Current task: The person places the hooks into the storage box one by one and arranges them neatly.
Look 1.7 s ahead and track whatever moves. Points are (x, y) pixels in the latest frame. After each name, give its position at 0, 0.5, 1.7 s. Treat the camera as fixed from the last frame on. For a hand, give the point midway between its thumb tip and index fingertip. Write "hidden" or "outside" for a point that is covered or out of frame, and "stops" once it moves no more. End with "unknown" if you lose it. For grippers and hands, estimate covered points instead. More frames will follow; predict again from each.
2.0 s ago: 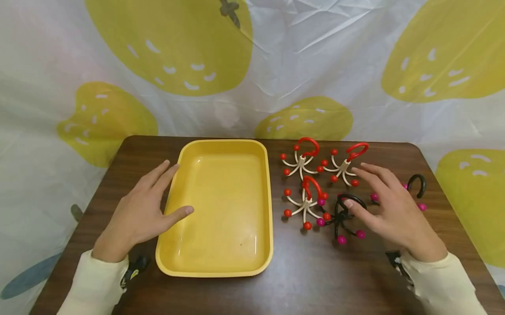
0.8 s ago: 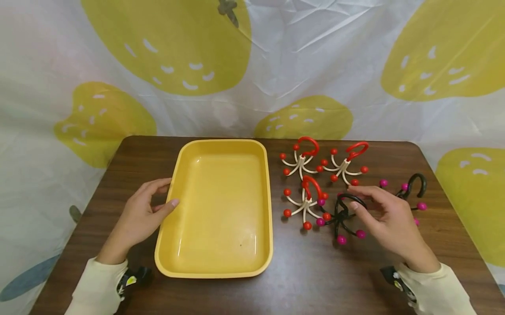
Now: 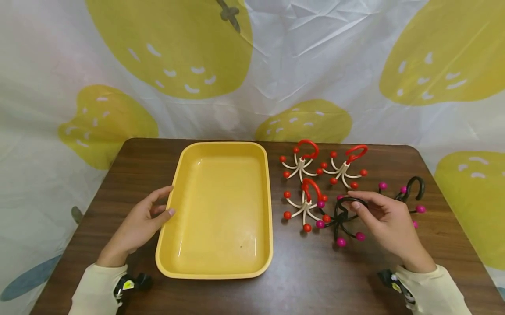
black hook with pink balls: (341, 219) (341, 219) (356, 216)
right hand: (348, 198) (347, 197) (369, 194)

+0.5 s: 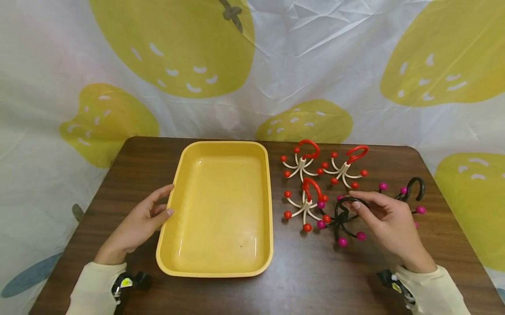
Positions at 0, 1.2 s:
black hook with pink balls: (342, 219) (356, 216)
right hand: (348, 198) (370, 194)

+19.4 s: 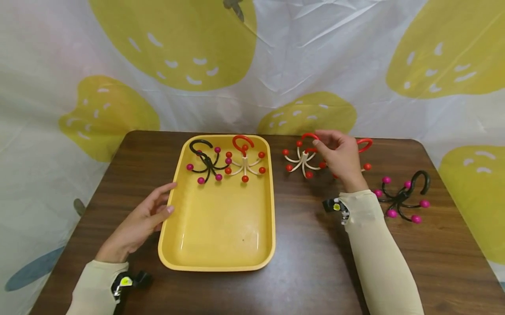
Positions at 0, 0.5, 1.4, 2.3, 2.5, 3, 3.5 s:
red and cream hook: (305, 157) (305, 157) (306, 157) (292, 157) (286, 158) (267, 163) (251, 168)
right hand: (313, 138) (314, 140) (315, 135) (301, 132) (296, 133) (277, 135) (258, 141)

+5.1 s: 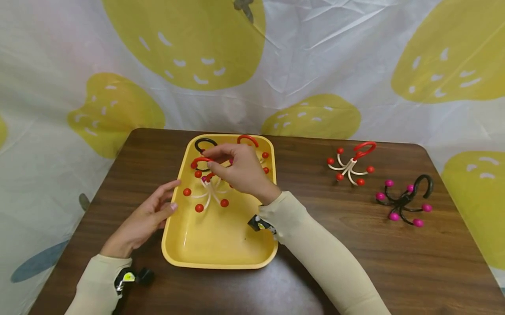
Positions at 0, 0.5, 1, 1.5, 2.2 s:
right hand: (211, 160) (205, 166) (204, 172) (206, 172) (212, 166)

